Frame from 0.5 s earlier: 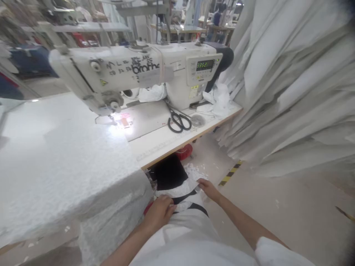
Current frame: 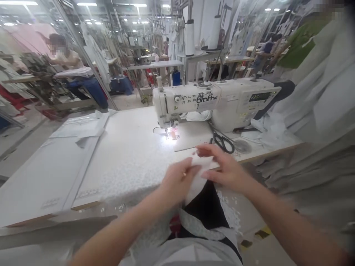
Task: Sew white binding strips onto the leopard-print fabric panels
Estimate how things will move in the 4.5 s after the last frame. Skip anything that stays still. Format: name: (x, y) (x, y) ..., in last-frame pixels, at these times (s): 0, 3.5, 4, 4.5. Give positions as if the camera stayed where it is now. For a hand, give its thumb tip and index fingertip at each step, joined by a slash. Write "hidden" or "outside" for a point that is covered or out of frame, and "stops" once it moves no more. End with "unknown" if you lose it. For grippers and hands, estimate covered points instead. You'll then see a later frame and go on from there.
white binding strip: (197, 177) (169, 163) (169, 164) (171, 167)
leopard-print fabric panel: (141, 181) (146, 171) (146, 172) (144, 178)
left hand: (200, 166)/(202, 170) (165, 143)/(168, 139) (165, 143)/(168, 138) (166, 149)/(166, 145)

